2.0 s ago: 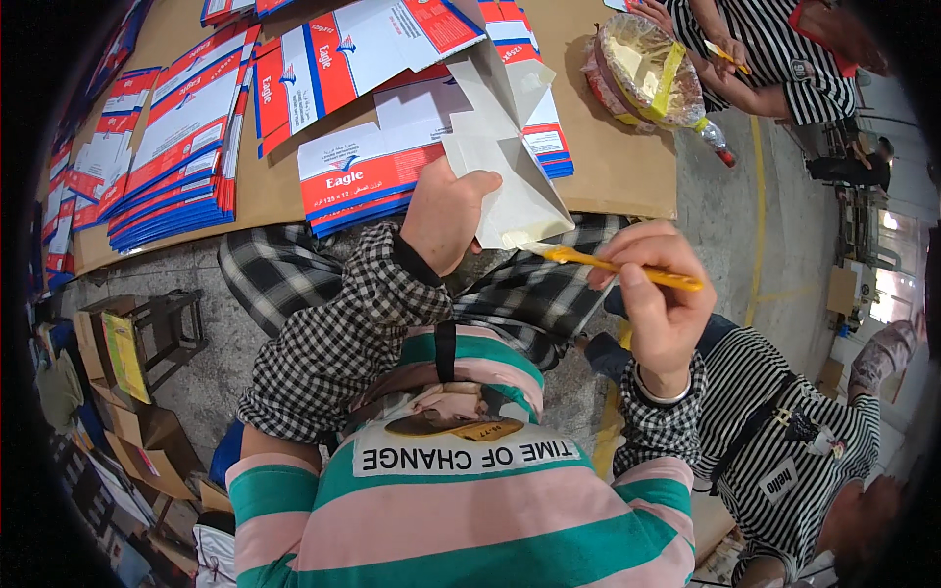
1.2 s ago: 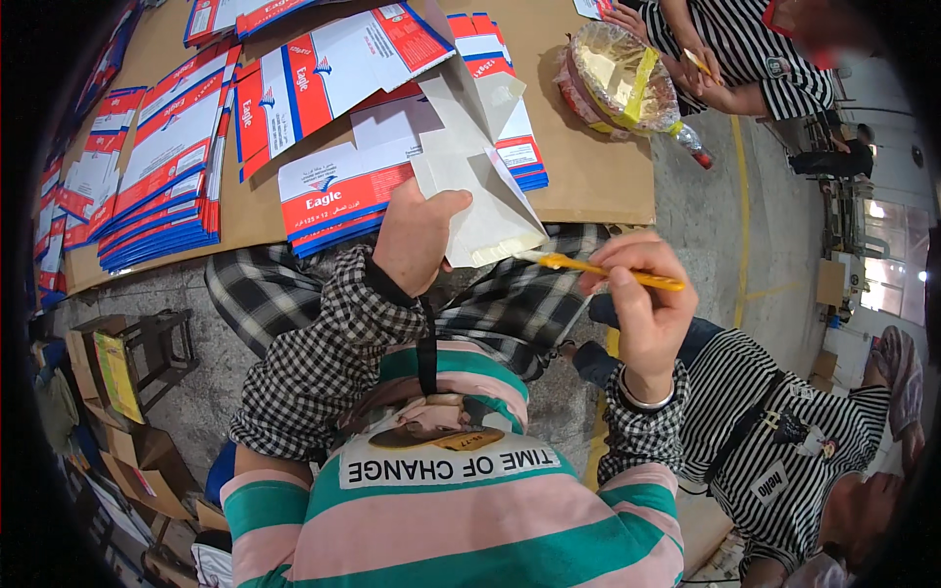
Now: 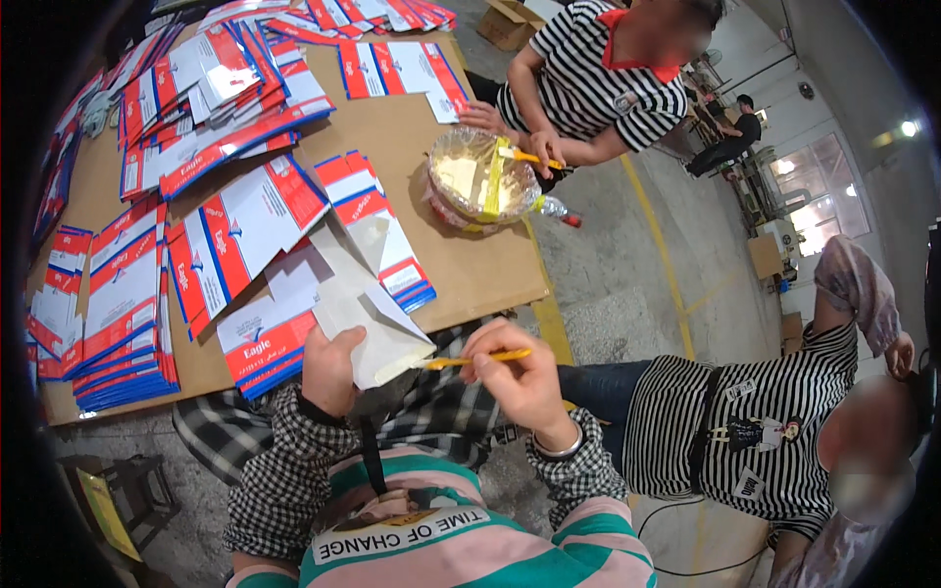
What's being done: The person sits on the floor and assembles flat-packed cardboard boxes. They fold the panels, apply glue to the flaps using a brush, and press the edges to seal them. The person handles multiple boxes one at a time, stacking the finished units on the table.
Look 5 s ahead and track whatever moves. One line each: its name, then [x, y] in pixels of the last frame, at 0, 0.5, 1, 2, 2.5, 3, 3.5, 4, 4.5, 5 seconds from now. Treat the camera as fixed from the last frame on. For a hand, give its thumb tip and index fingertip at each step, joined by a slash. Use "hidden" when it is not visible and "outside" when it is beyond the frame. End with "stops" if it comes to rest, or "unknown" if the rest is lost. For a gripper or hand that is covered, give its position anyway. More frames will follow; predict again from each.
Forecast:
yellow glue brush: [470, 360] [472, 340] [467, 341] [512, 366] [481, 365] [484, 368] [483, 365] [485, 367] [471, 375] [464, 381]
left hand: [362, 332]/[364, 301] [361, 317]/[364, 296] [359, 316]/[359, 297] [358, 334]/[361, 312] [360, 328]/[361, 306] [360, 331]/[364, 311] [362, 328]/[370, 313] [362, 334]/[371, 316] [361, 325]/[369, 313] [364, 333]/[375, 320]
right hand: [481, 355]/[476, 357] [488, 334]/[480, 334] [480, 337]/[475, 337] [547, 383]/[532, 376] [502, 378]/[488, 376] [510, 378]/[494, 375] [508, 375]/[492, 374] [507, 379]/[491, 379] [492, 391]/[477, 389] [491, 395]/[472, 395]

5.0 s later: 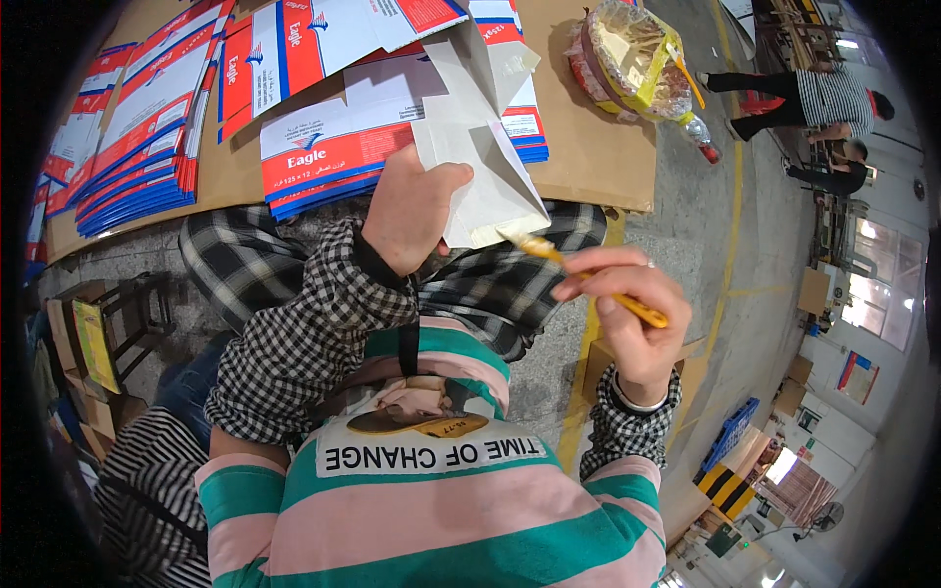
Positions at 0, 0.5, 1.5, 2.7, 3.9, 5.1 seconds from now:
yellow glue brush: [584, 272] [562, 281] [588, 273] [718, 124] [361, 29] [498, 12]
red, white and blue Eagle flat carton: [394, 41] [391, 46] [395, 47] [334, 100] [321, 122] [394, 97]
left hand: [467, 170]/[482, 161] [470, 174]/[483, 165] [462, 175]/[470, 160] [327, 258]/[342, 229] [290, 299]/[305, 260] [341, 232]/[311, 190]
right hand: [607, 300]/[590, 293] [589, 309]/[569, 304] [611, 304]/[596, 293] [742, 139]/[725, 119] [364, 141]/[333, 80] [437, 83]/[435, 86]

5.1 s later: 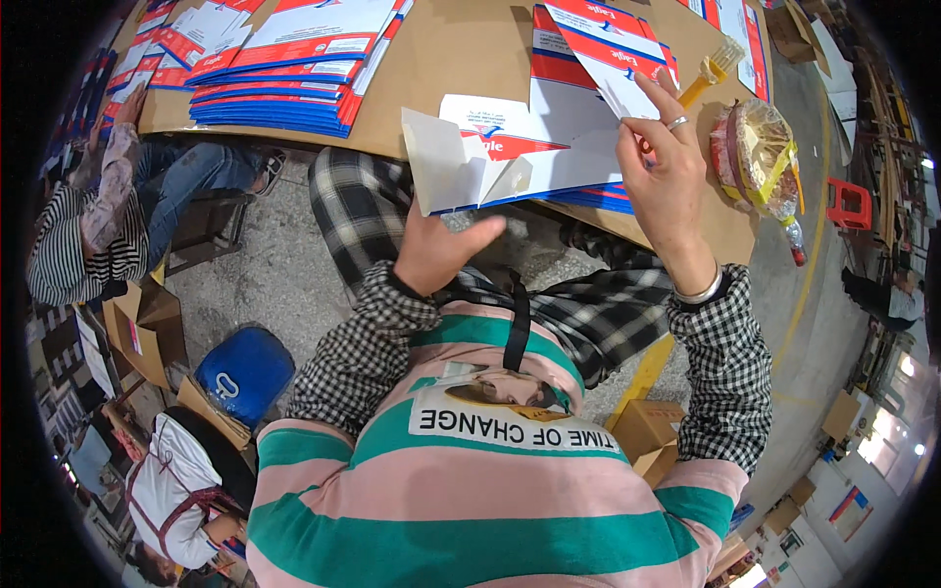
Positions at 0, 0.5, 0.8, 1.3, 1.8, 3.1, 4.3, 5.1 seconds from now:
yellow glue brush: [691, 93] [686, 132] [673, 153] [673, 146] [669, 156] [702, 186] [764, 171] [716, 187]
red, white and blue Eagle flat carton: [585, 125] [585, 130] [590, 130] [583, 125] [574, 117] [561, 133] [311, 29] [315, 26]
red, white and blue Eagle flat carton: [562, 112] [562, 112] [562, 112] [562, 112] [562, 112] [562, 112] [562, 112] [590, 142]
left hand: [491, 221]/[474, 173] [522, 195]/[512, 135] [520, 196]/[520, 139] [515, 200]/[517, 152] [497, 197]/[504, 160] [462, 153]/[467, 159] [213, 71]/[220, 70] [454, 178]/[486, 130]
right hand: [628, 129]/[625, 131] [620, 157]/[634, 132] [614, 198]/[633, 152] [608, 186]/[629, 150] [604, 192]/[625, 158] [638, 203]/[640, 190] [737, 197]/[730, 180] [686, 207]/[689, 165]

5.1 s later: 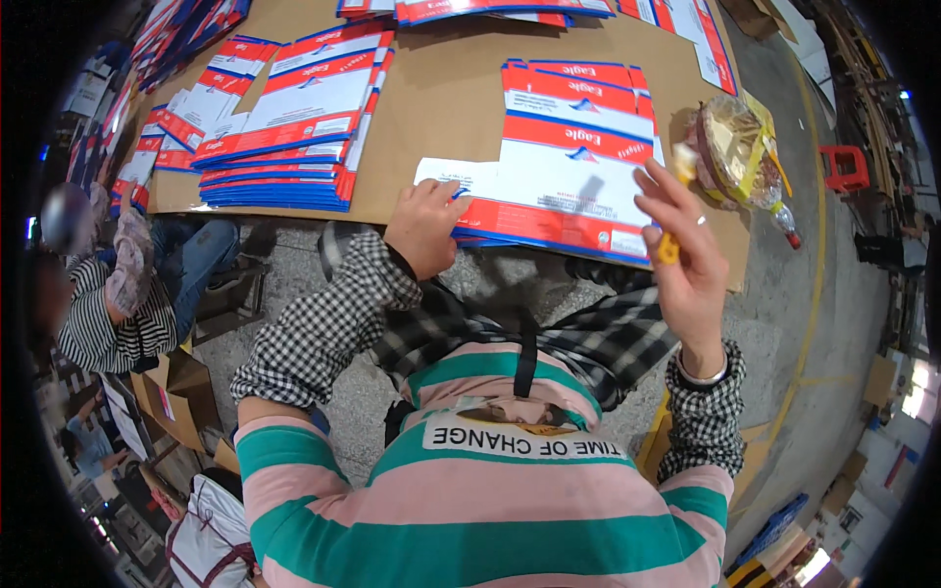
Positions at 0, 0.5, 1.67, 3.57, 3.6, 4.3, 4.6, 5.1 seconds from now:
yellow glue brush: [676, 206] [664, 194] [575, 156] [866, 242] [880, 232] [597, 169] [576, 162] [546, 168]
red, white and blue Eagle flat carton: [559, 185] [574, 174] [565, 179] [564, 174] [568, 175] [570, 136] [570, 150] [597, 155]
left hand: [448, 236]/[469, 187] [471, 240]/[476, 156] [472, 222]/[451, 167] [506, 118]/[501, 104] [505, 117]/[501, 102] [507, 166]/[494, 106] [507, 173]/[504, 111] [504, 168]/[516, 108]
right hand: [651, 231]/[646, 191] [626, 216]/[635, 191] [549, 227]/[547, 216] [876, 309]/[889, 246] [892, 352]/[905, 273] [640, 132]/[606, 156] [597, 123]/[575, 156] [541, 134]/[540, 166]

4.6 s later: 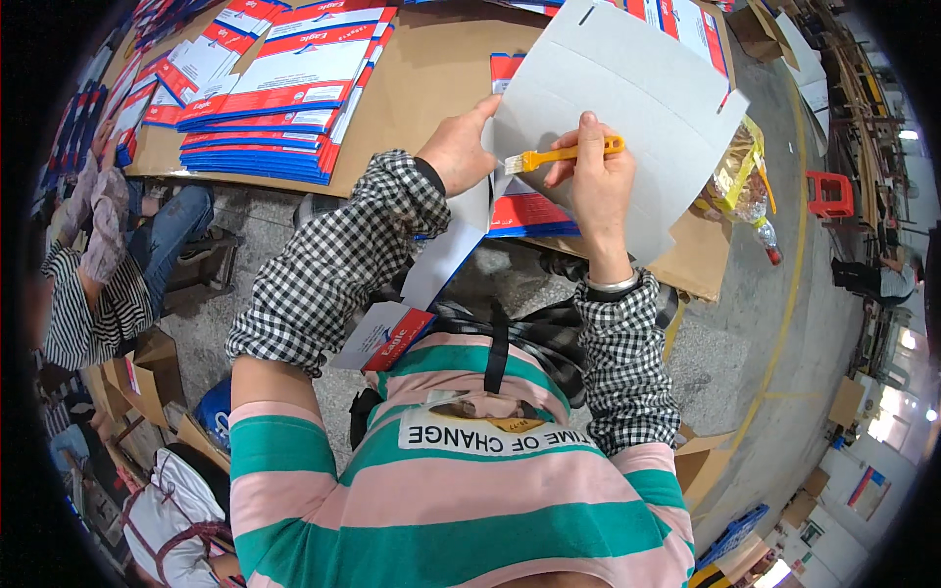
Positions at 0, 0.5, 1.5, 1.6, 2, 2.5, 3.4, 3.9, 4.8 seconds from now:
yellow glue brush: [563, 153] [532, 157] [517, 153] [510, 161] [631, 175] [799, 304] [670, 171] [543, 147] [517, 229]
red, white and blue Eagle flat carton: [559, 140] [592, 146] [600, 149] [603, 151] [567, 164] [474, 75] [442, 110] [455, 123] [475, 169]
left hand: [492, 158]/[495, 97] [489, 153]/[508, 94] [492, 156]/[511, 100] [496, 156]/[518, 100] [485, 153]/[505, 101] [443, 106]/[451, 77] [420, 103]/[413, 65] [387, 164]/[403, 211] [397, 314]/[424, 306]
right hand: [589, 116]/[562, 147] [531, 122]/[526, 154] [504, 120]/[513, 151] [500, 125]/[510, 154] [758, 135]/[668, 150] [854, 355]/[842, 322] [753, 177]/[696, 120] [615, 134]/[546, 108] [590, 162]/[527, 189]

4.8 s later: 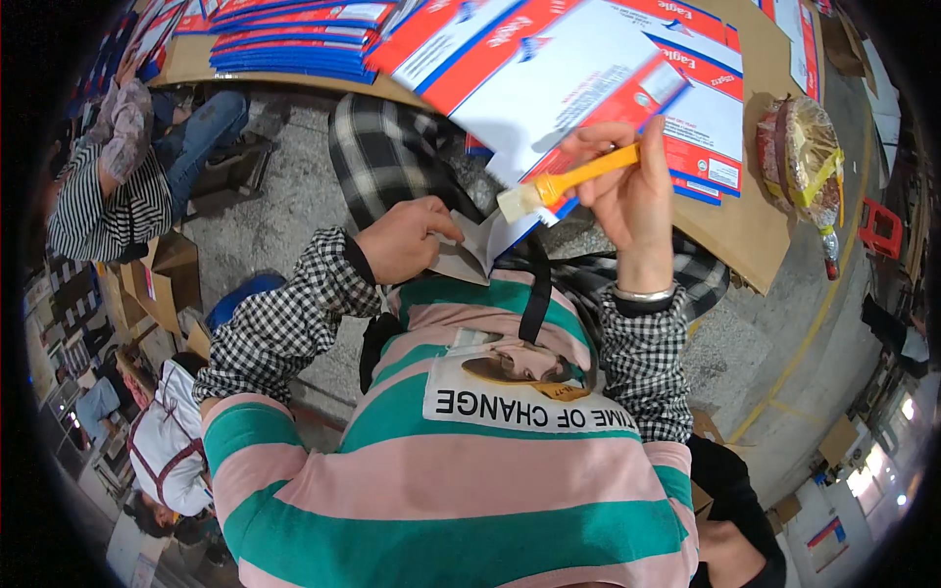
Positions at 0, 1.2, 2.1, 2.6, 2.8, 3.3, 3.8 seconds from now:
yellow glue brush: [573, 176] [496, 234] [502, 230] [504, 242] [516, 243] [505, 239] [749, 309]
red, white and blue Eagle flat carton: [537, 103] [623, 206] [632, 211] [637, 215] [635, 214] [631, 209] [604, 249]
left hand: [428, 243]/[458, 238] [433, 255]/[438, 256] [445, 266]/[443, 253] [444, 252]/[446, 251] [444, 253]/[445, 254] [443, 253]/[442, 253] [438, 228]/[445, 233]
right hand: [667, 123]/[592, 136] [473, 245]/[486, 243] [487, 243]/[497, 240] [493, 253]/[496, 249] [499, 256]/[501, 253] [493, 254]/[493, 251] [835, 304]/[786, 296]

